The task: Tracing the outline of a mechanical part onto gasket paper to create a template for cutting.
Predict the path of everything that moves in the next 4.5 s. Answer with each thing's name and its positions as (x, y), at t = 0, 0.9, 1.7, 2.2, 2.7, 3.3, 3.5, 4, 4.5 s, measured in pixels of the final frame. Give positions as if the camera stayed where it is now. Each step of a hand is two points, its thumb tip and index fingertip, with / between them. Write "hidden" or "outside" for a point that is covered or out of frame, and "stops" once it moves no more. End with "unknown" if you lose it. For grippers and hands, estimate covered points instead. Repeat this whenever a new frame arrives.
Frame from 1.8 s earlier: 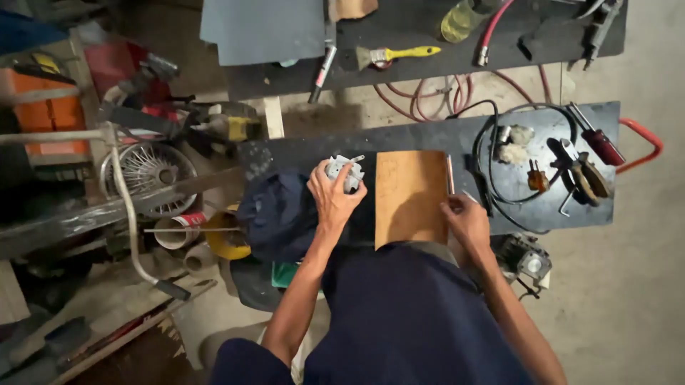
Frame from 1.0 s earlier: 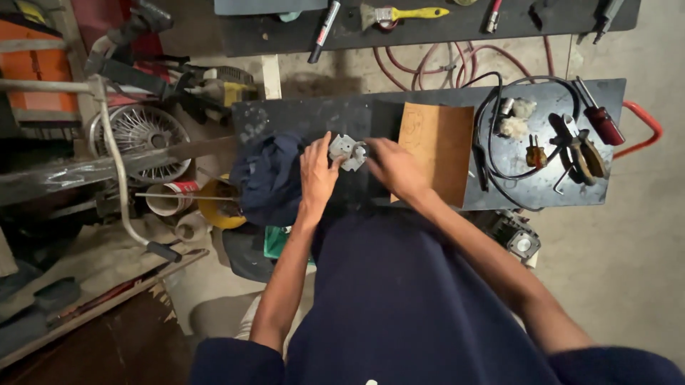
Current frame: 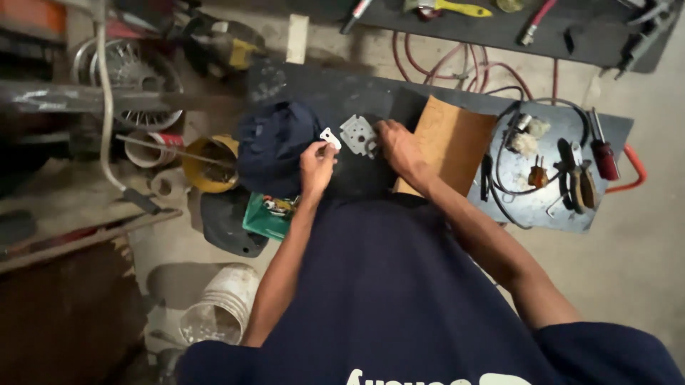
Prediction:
perforated metal valve plate: (358, 134) (358, 134) (356, 134) (368, 139) (367, 165) (367, 173) stops
U-shaped metal reed: (371, 147) (384, 108) (389, 111) stops
left hand: (334, 146)/(333, 144) (324, 144)/(323, 143) (291, 141)/(267, 124) (305, 130)/(292, 111) (328, 122)/(403, 135) (326, 128)/(406, 147) (327, 129)/(404, 146) (346, 130)/(410, 149) (335, 127)/(408, 150)
right hand: (380, 141)/(378, 131) (394, 116)/(400, 106) (347, 158)/(373, 129) (355, 164)/(382, 132) (381, 182)/(380, 149) (389, 186)/(370, 164) (389, 187)/(369, 165) (387, 189)/(369, 164) (389, 188)/(371, 170)

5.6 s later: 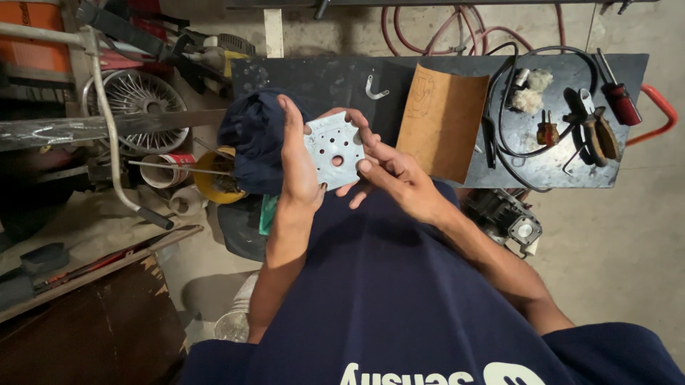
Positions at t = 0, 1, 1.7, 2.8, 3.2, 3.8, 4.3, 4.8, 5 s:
perforated metal valve plate: (334, 151) (329, 158) (426, 112) (528, 88) (537, 69) (531, 36) (510, 62) stops
brown gasket paper sheet: (442, 123) (442, 123) (442, 123) (435, 125) (429, 122) (429, 119) (418, 120) (404, 123) (396, 124)
left hand: (281, 100)/(367, 120) (286, 100)/(368, 119) (320, 104)/(356, 108) (399, 148)/(390, 148) (395, 144)/(385, 142) (389, 136)/(382, 135) (379, 137)/(374, 136) (364, 139)/(360, 139) (354, 139)/(350, 139)
right hand: (359, 167)/(340, 133) (359, 161)/(339, 140) (380, 155)/(367, 131) (459, 103)/(457, 101) (458, 105)/(473, 112) (457, 109)/(461, 104) (441, 121)/(444, 108) (447, 132)/(456, 120) (436, 126)/(439, 108)

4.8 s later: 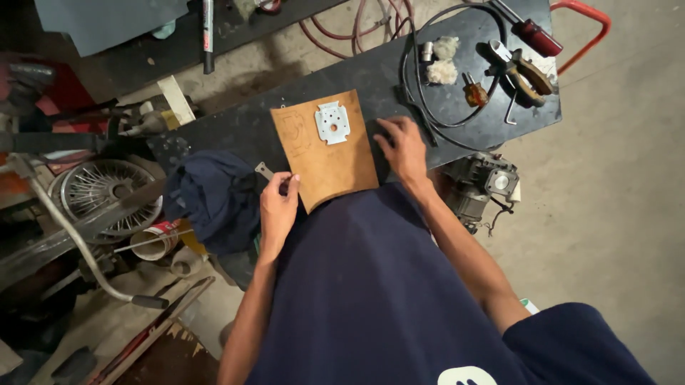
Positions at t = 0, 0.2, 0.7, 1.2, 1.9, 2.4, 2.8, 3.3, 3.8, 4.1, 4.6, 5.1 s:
brown gasket paper sheet: (325, 150) (322, 150) (318, 149) (317, 150) (336, 150) (357, 139) (354, 140) (350, 139) stops
orange ballpoint pen: hidden hidden hidden (356, 114) (388, 123) (420, 112) (417, 120) (414, 124) (401, 134) stops
left hand: (294, 177)/(293, 177) (289, 177)/(287, 177) (289, 178)/(288, 177) (290, 177)/(288, 176) (302, 177)/(302, 171) (327, 167)/(311, 157) (324, 170)/(315, 158) (318, 171)/(314, 166) stops
right hand: (376, 137)/(379, 122) (363, 134)/(358, 116) (355, 129)/(358, 115) (356, 124)/(363, 117) (374, 131)/(376, 125) (425, 108)/(413, 110) (440, 108)/(404, 108) (406, 108)/(395, 115) (387, 124)/(380, 120) stops

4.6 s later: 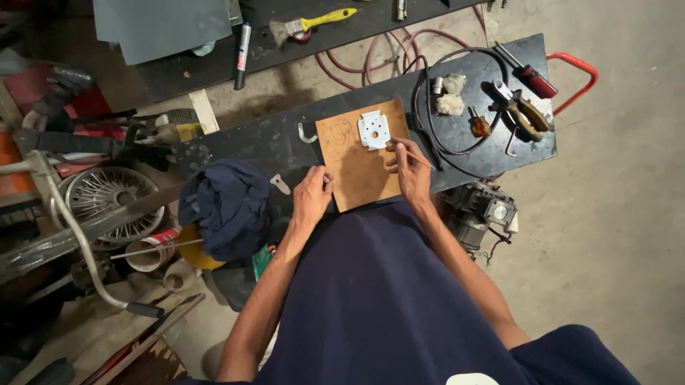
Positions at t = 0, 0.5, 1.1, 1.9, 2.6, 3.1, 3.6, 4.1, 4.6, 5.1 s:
orange ballpoint pen: (412, 154) (412, 154) (435, 139) (429, 148) (419, 152) (423, 149) stops
left hand: (333, 184)/(330, 181) (333, 184)/(330, 181) (334, 184)/(330, 181) (326, 178)/(322, 175) (324, 180)/(321, 176) (323, 179)/(320, 176) (339, 182)/(308, 142) (290, 171)/(276, 151) (262, 173)/(253, 159) (269, 164)/(263, 152)
right hand: (401, 144)/(392, 140) (401, 144)/(392, 140) (412, 145)/(412, 143) (426, 168)/(433, 165) (424, 170)/(427, 166) (423, 171)/(428, 166) (395, 167)/(431, 132) (411, 142)/(417, 140) (444, 8)/outside outside

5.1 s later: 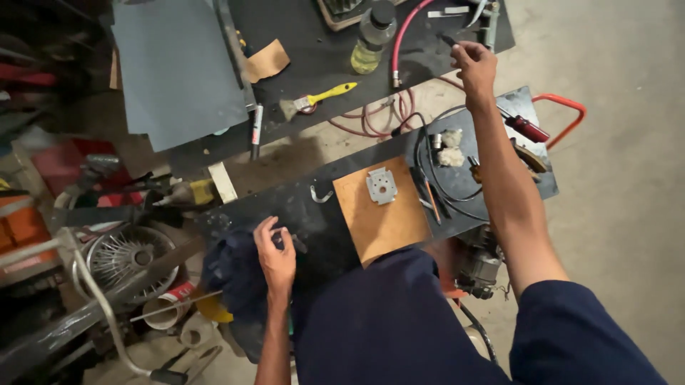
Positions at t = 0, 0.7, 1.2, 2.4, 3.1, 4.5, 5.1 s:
black old gasket fragment: (447, 41) (386, 232) (399, 223) (397, 223) (393, 225) (397, 224) (400, 228)
left hand: (283, 230)/(276, 220) (376, 254)/(373, 247) (395, 240)/(386, 229) (396, 228)/(387, 217) (395, 230)/(387, 219) (398, 236)/(394, 230) (384, 222)/(397, 216)
right hand: (456, 46)/(456, 47) (395, 236)/(397, 229) (405, 232)/(406, 223) (413, 225)/(413, 216) (407, 229)/(410, 227) (402, 228)/(404, 223) (416, 242)/(414, 240)

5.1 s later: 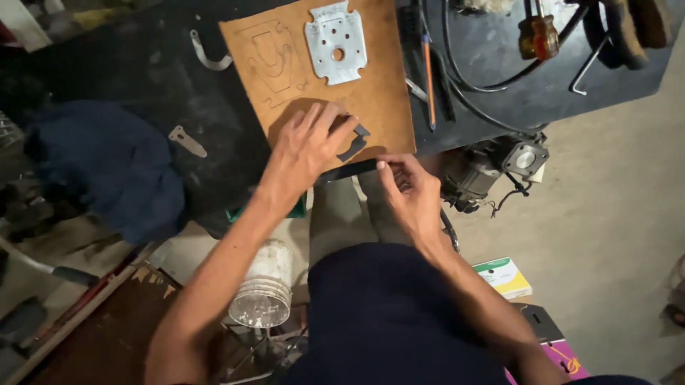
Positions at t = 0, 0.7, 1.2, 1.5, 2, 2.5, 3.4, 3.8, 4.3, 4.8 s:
black old gasket fragment: (356, 142) (366, 133) (358, 100) (338, 41) (338, 22) (342, 10) stops
left hand: (333, 126)/(356, 118) (344, 126)/(369, 120) (349, 100)/(347, 83) (324, 47)/(319, 30) (306, 29)/(308, 11) (308, 17)/outside (306, 10)/outside (304, 14)/(305, 2) stops
right hand: (384, 164)/(382, 160) (360, 140)/(375, 131) (355, 113)/(371, 104) (345, 56)/(350, 40) (344, 59)/(353, 38) (350, 48)/(360, 28) (352, 47)/(356, 27) stops

